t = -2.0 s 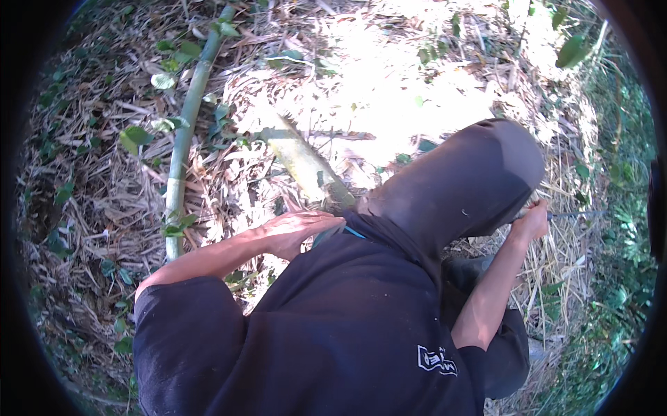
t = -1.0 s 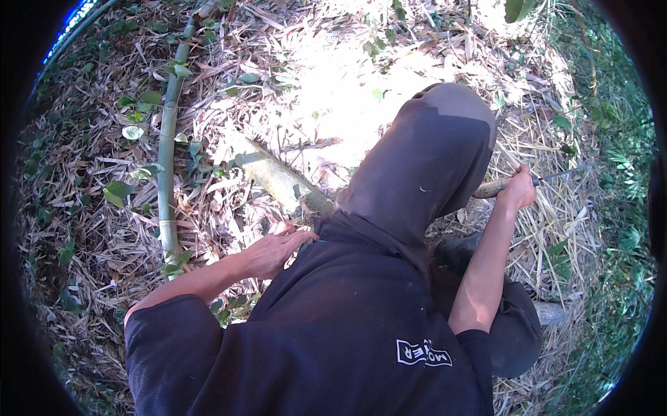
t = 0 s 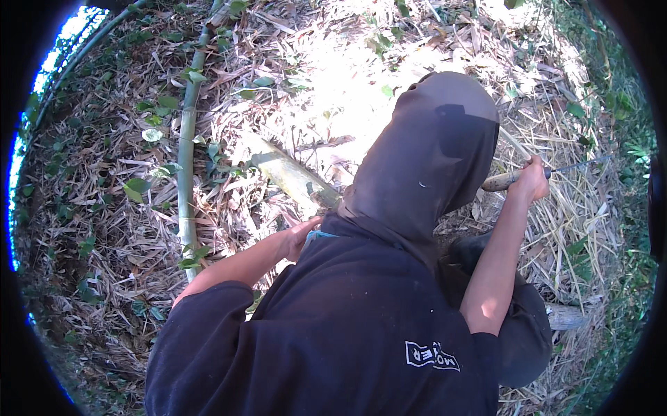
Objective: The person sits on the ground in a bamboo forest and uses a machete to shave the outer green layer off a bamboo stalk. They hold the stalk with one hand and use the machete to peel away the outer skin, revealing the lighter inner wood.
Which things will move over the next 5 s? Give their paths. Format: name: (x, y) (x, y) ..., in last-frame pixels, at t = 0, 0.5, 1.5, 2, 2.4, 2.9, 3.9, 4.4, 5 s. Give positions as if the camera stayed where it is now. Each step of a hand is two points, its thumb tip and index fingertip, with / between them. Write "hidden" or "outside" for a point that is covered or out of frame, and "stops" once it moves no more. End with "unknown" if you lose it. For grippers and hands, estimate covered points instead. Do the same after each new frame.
machete with wooden handle: (552, 172) (552, 174) (553, 163) (547, 180) (544, 195) (613, 193) (514, 91) (480, 90) (476, 88)
long thin bamboo strip: (517, 146) (515, 147) hidden hidden hidden (536, 144) (577, 61) (567, 40) (557, 38)
left hand: (325, 216)/(335, 240) (325, 213)/(337, 237) (339, 201)/(329, 218) (290, 231)/(298, 234) (300, 256)/(304, 257) (338, 72)/(342, 63) (500, 99)/(499, 97) (495, 102)/(503, 88) (468, 106)/(470, 85)
right hand: (533, 155)/(531, 165) (535, 157)/(531, 166) (537, 160)/(535, 167) (551, 167)/(546, 172) (557, 185)/(555, 188) (595, 159)/(596, 167) (530, 128)/(543, 132) (513, 129)/(526, 120) (508, 123)/(520, 116)

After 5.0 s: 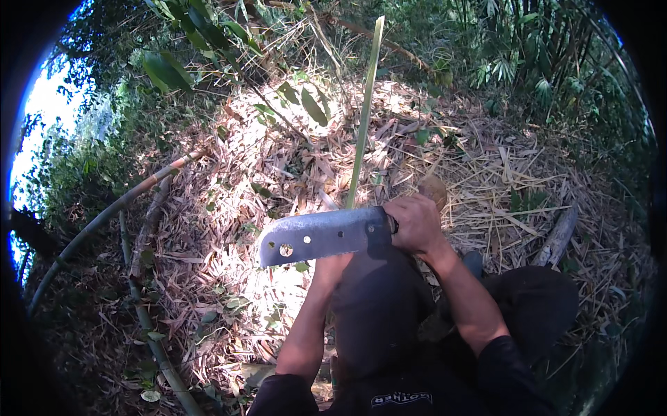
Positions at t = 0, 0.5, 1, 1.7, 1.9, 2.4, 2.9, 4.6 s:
long thin bamboo strip: (364, 125) (354, 133) (334, 144) (337, 145) (340, 149) (341, 176) (336, 178) (328, 293)
left hand: (355, 240)/(345, 225) (362, 224)/(357, 211) (340, 234)/(338, 226) (347, 228)/(347, 216) (347, 224)/(343, 213) (347, 233)/(339, 215) (337, 255)/(335, 238) (317, 392)/(314, 389)
right hand: (386, 227)/(388, 214) (383, 225)/(386, 215) (382, 223)/(388, 210) (377, 224)/(391, 209) (378, 220)/(394, 212) (378, 215)/(390, 208) (388, 206)/(390, 205) (391, 211)/(403, 207)

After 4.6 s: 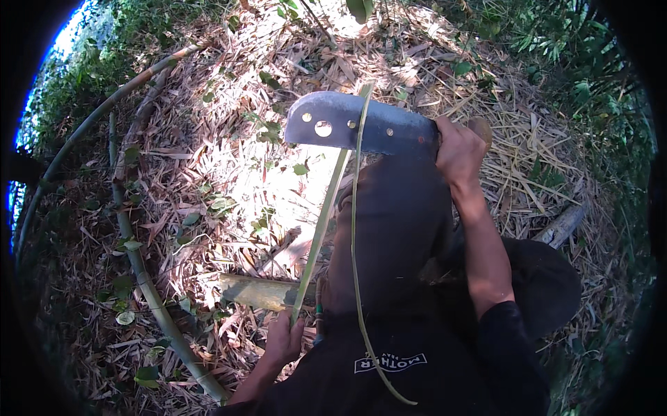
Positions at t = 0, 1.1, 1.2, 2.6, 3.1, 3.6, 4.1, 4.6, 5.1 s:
machete with wooden handle: (384, 128) (367, 135) (365, 136) (380, 132) (472, 108) (412, 102) (370, 136) (375, 146) (396, 135)
long thin bamboo strip: (328, 208) (357, 56) (356, 58) (322, 222) (268, 207) (381, 33) (372, 62) (374, 70) (348, 184)
left hand: (299, 323)/(296, 319) (352, 142)/(346, 105) (352, 144)/(347, 106) (295, 326)/(291, 307) (275, 304)/(270, 288) (360, 122)/(365, 105) (359, 152)/(361, 146) (359, 158)/(359, 142) (311, 291)/(310, 267)
right hand: (428, 131)/(441, 131) (417, 128)/(422, 128) (419, 128)/(422, 128) (441, 132)/(442, 135) (457, 145)/(466, 151) (447, 142)/(462, 130) (426, 134)/(430, 133) (432, 134)/(436, 131) (448, 151)/(444, 145)

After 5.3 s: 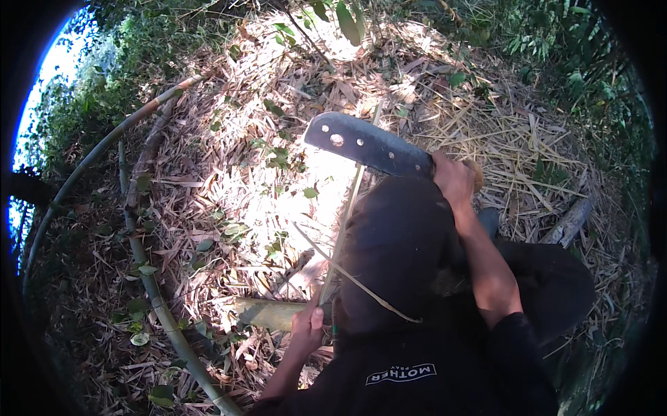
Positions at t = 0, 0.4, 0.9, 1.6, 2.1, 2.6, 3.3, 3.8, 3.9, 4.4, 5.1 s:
machete with wooden handle: (390, 153) (379, 149) (377, 155) (376, 158) (374, 158) (387, 155) (400, 119) (384, 143) (378, 148) (375, 152) (431, 118)
long thin bamboo strip: (348, 213) (378, 81) (376, 90) (361, 130) (358, 130) (347, 207) (300, 151) (362, 70) (361, 67) (356, 80) (335, 217)
left hand: (320, 307)/(319, 288) (360, 155)/(358, 136) (354, 172)/(355, 166) (336, 244)/(333, 220) (331, 251)/(330, 229) (322, 317)/(323, 296) (296, 211)/(303, 204) (355, 152)/(360, 150) (360, 154)/(360, 134) (348, 173)/(351, 165) (317, 309)/(316, 295)
right hand: (439, 167)/(435, 162) (421, 150)/(431, 148) (421, 148)/(430, 144) (421, 147)/(429, 146) (421, 141)/(425, 140) (423, 151)/(434, 149) (422, 160)/(433, 144) (413, 152)/(425, 129) (408, 152)/(419, 129) (404, 145)/(415, 126) (445, 152)/(459, 123)

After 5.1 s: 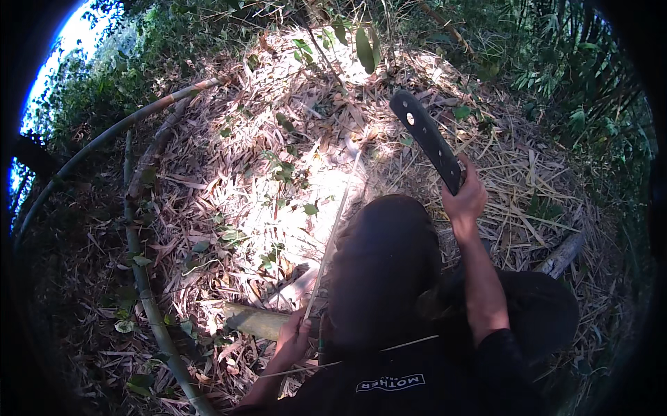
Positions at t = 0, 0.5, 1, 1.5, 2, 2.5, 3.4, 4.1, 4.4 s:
machete with wooden handle: (435, 149) (384, 173) (386, 176) (385, 180) (386, 180) (469, 157) (379, 173) (380, 178) (385, 180)
long thin bamboo strip: (333, 234) (383, 98) (380, 138) (344, 218) (329, 242) (270, 276) (377, 114) (376, 120) (374, 131)
left hand: (306, 320)/(307, 307) (369, 176)/(368, 167) (350, 223)/(357, 208) (325, 302)/(328, 287) (303, 340)/(306, 329) (275, 370)/(274, 363) (351, 176)/(357, 187) (364, 179)/(357, 181) (352, 200)/(356, 213)
right hand: (445, 182)/(461, 155) (405, 180)/(425, 146) (428, 172)/(427, 150) (428, 170)/(427, 149) (421, 173)/(428, 148) (465, 185)/(477, 174) (418, 174)/(422, 141) (413, 171)/(417, 145) (425, 170)/(428, 143)

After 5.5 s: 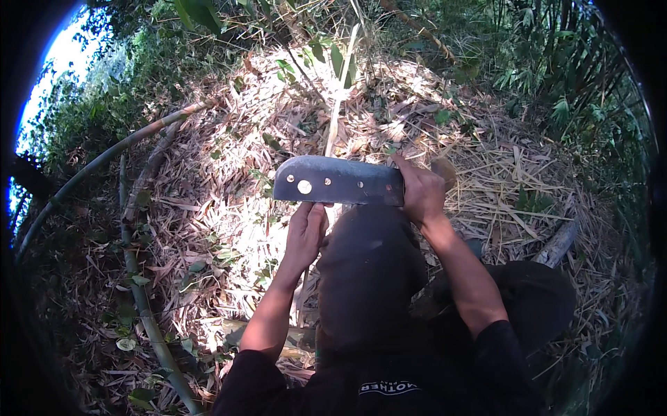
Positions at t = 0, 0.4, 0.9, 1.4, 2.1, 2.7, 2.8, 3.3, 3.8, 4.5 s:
machete with wooden handle: (361, 183) (363, 186) (360, 186) (365, 185) (356, 193) (363, 190) (364, 187) (357, 181) (363, 177) (356, 197)
long thin bamboo strip: (329, 148) (355, 137) (333, 223) (339, 147) (332, 160) (325, 233) (321, 245) (307, 215) (345, 205) (341, 170)
left hand: (319, 202)/(331, 206) (339, 194)/(342, 183) (314, 293)/(316, 293) (326, 201)/(335, 208) (324, 221)/(330, 223) (314, 308)/(317, 313) (307, 324)/(307, 329) (303, 251)/(311, 258) (325, 252)/(322, 253) (325, 229)/(326, 230)
right hand: (390, 183)/(397, 152) (391, 182)/(400, 152) (384, 193)/(396, 161) (396, 189)/(403, 159) (397, 176)/(394, 153) (408, 177)/(401, 157) (410, 173)/(403, 152) (396, 183)/(394, 158) (408, 177)/(405, 153) (397, 184)/(388, 163)

